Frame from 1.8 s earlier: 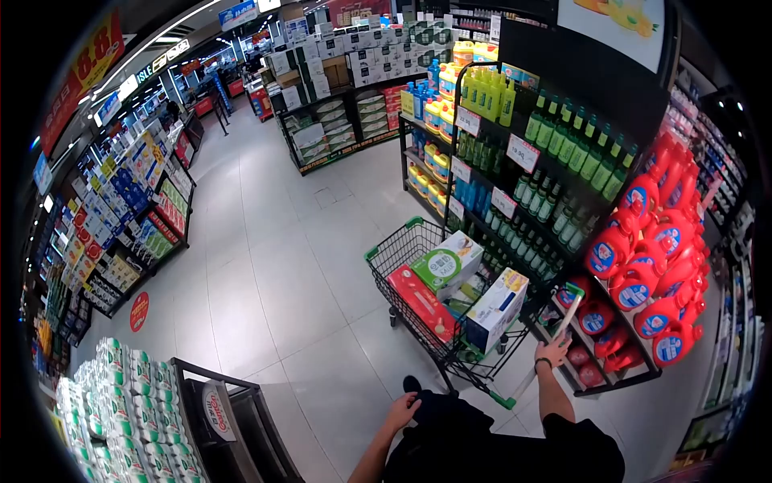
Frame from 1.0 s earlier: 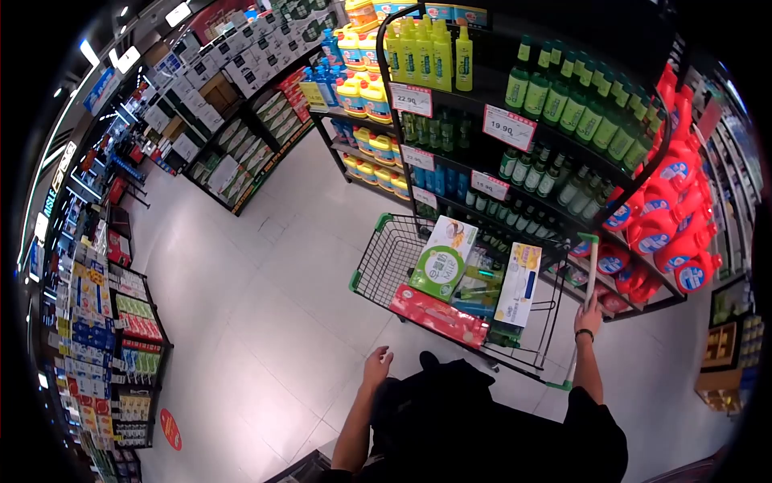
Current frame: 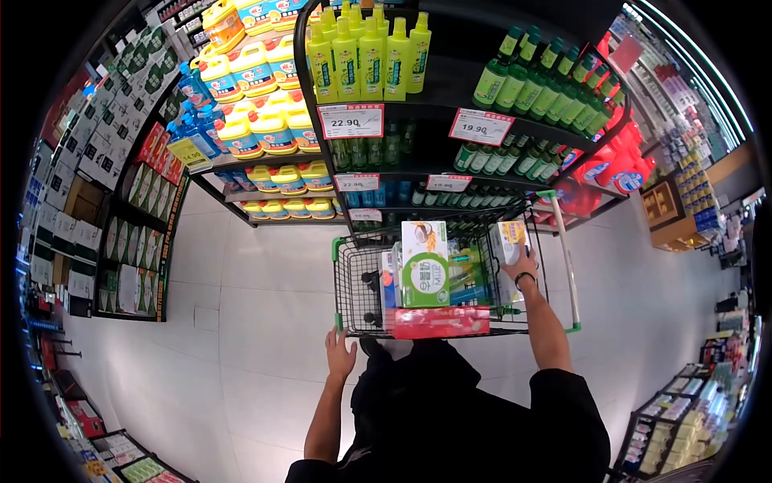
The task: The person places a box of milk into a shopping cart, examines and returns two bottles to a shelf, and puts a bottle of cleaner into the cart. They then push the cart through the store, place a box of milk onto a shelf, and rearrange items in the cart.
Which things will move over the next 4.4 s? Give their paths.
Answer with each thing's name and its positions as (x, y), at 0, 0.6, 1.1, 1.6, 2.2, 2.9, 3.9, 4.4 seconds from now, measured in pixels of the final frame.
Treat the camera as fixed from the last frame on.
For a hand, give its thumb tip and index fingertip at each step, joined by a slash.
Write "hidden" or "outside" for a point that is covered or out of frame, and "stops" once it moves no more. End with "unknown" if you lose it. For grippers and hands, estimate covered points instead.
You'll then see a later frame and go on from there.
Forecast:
white and purple milk box: (511, 256) (538, 252) (467, 235) (385, 281) (379, 288) stops
left hand: (355, 343)/(348, 330) (357, 339)/(348, 325) (359, 331)/(351, 325) (348, 313)/(347, 304) (348, 336)/(349, 330) (426, 313)/(424, 293) (435, 319)/(427, 290) (433, 317)/(425, 291)
right hand: (502, 269)/(523, 237) (543, 250)/(566, 219) (483, 235)/(499, 182) (379, 277)/(403, 249) (359, 296)/(382, 270) (479, 299)/(481, 292) (484, 258)/(479, 249) (491, 256)/(487, 246)

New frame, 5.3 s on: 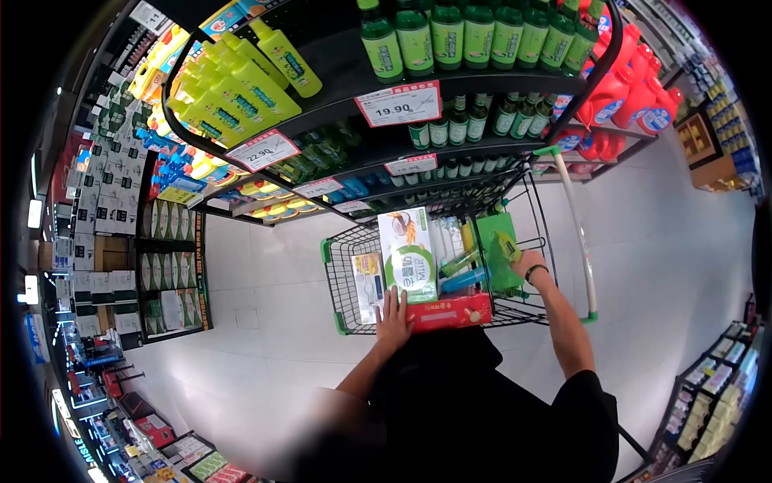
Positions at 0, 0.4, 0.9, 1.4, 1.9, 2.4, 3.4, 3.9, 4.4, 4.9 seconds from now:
yellow-green spray bottle: (509, 249) (537, 210) (380, 211) (371, 245) (372, 262) (316, 132) (286, 66) stops
right hand: (511, 266)/(522, 262) (518, 241)/(520, 229) (368, 229)/(363, 216) (367, 258)/(355, 243) (352, 284)/(359, 244) (296, 155)/(283, 106) (278, 71)/(274, 41) (437, 211)/(425, 180) (500, 241)/(497, 236) (477, 236)/(476, 234)

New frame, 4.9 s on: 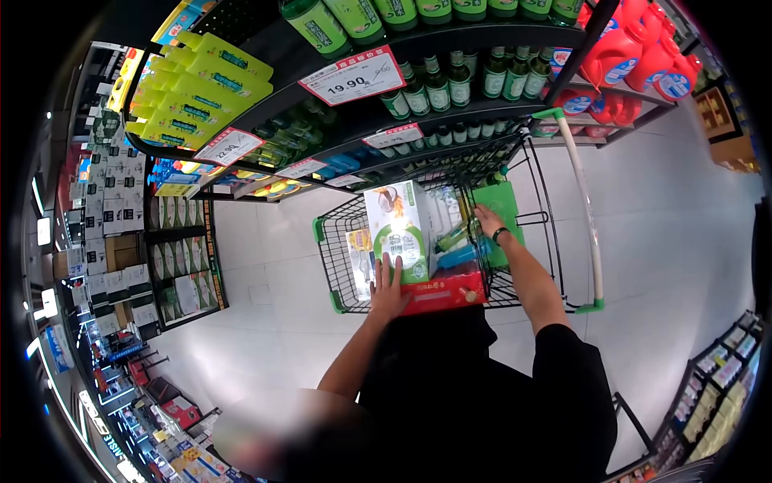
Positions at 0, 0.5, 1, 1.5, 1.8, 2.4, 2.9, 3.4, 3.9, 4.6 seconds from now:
clear green spray bottle: (455, 237) (460, 235) (490, 227) (505, 251) (514, 241) (342, 232) (325, 250) (324, 241) (330, 234) (316, 149)
right hand: (474, 208)/(475, 205) (482, 218)/(483, 211) (507, 235)/(515, 217) (508, 267)/(523, 270) (509, 270)/(508, 260) (357, 241)/(353, 216) (341, 253)/(334, 234) (332, 272)/(346, 241) (334, 259)/(346, 235) (310, 162)/(315, 134)

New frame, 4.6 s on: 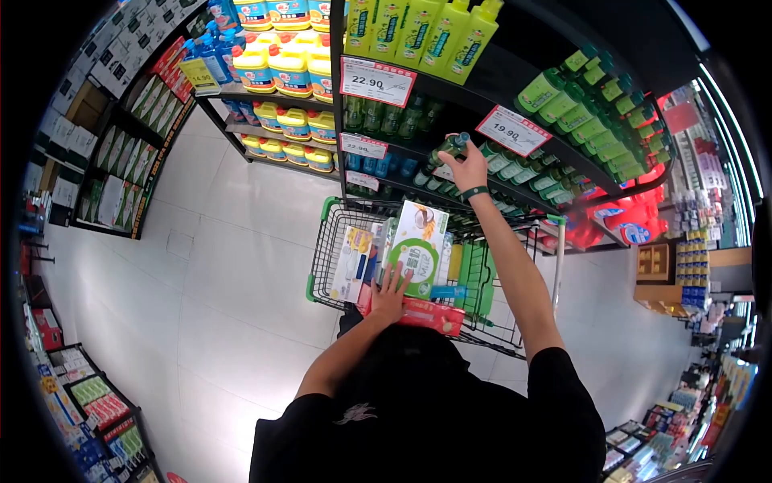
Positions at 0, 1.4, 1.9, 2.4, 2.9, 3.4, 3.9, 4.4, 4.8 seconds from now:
clear green spray bottle: (448, 150) (429, 126) stops
blue spray bottle: (449, 292) (449, 292) (449, 291) (442, 293) (474, 283) (492, 292) (556, 298) (500, 278) (467, 281)
right hand: (437, 155)/(450, 138) (501, 263)/(497, 265) (472, 274)/(468, 275) (463, 286)/(460, 285) (490, 295)/(488, 284) (493, 312)/(502, 305) (551, 321)/(538, 294) (517, 265)/(494, 246) (483, 264)/(455, 260)

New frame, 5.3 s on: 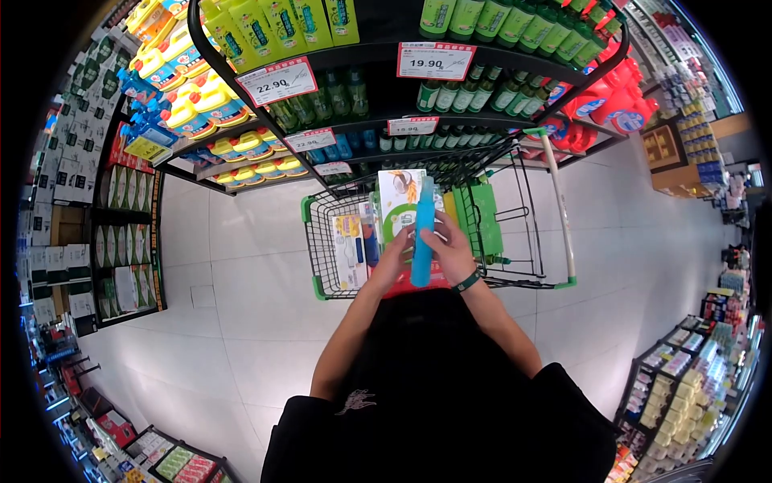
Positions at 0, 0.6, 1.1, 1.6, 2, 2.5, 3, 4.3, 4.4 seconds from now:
blue spray bottle: (423, 234) (417, 241) (403, 215) (355, 151) (352, 147) (354, 146) stops
left hand: (399, 228)/(416, 229) (403, 232)/(419, 240) (411, 229)/(397, 210) (414, 244)/(393, 214) (414, 244)/(394, 213) (412, 238)/(394, 208) stops
right hand: (425, 228)/(426, 217) (423, 227)/(428, 217) (406, 207)/(414, 198) (367, 149)/(368, 140) (356, 145)/(357, 138) (351, 135)/(358, 130) (460, 173)/(459, 169) (500, 262)/(503, 260) (509, 262)/(511, 261)

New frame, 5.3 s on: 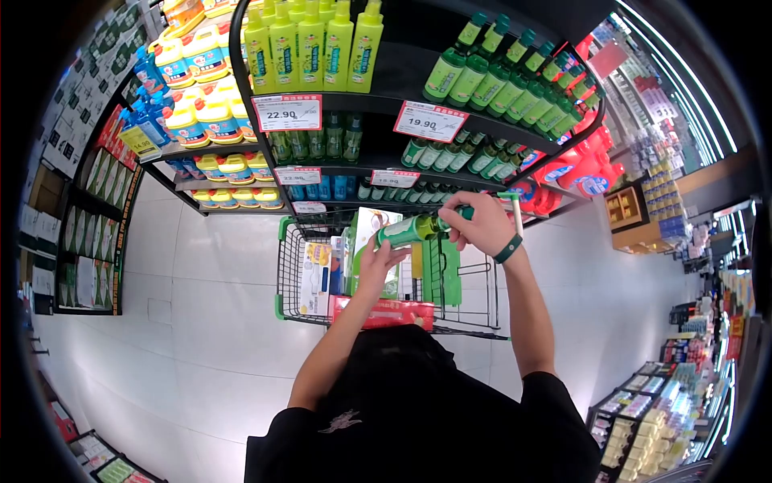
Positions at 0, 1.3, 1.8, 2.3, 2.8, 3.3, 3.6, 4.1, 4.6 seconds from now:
green bottle with pale label: (416, 228) (392, 149) stops
green bottle with lime label: hidden hidden hidden hidden hidden (444, 232) (446, 231) (477, 203) (430, 224)
left hand: (384, 239)/(391, 230) (320, 297)/(326, 291) (327, 311)/(331, 305) (328, 310)/(332, 303) (359, 299)/(360, 293) (378, 311)/(369, 284) (380, 311)/(370, 282) (387, 301)/(378, 284) (387, 241)/(394, 224)
right hand: (443, 214)/(449, 221) (389, 142)/(398, 140) (398, 126)/(410, 128) (395, 134)/(407, 128) (480, 206)/(481, 202) (445, 231)/(450, 225) (452, 228)/(452, 227) (484, 201)/(487, 197) (468, 174)/(469, 167)

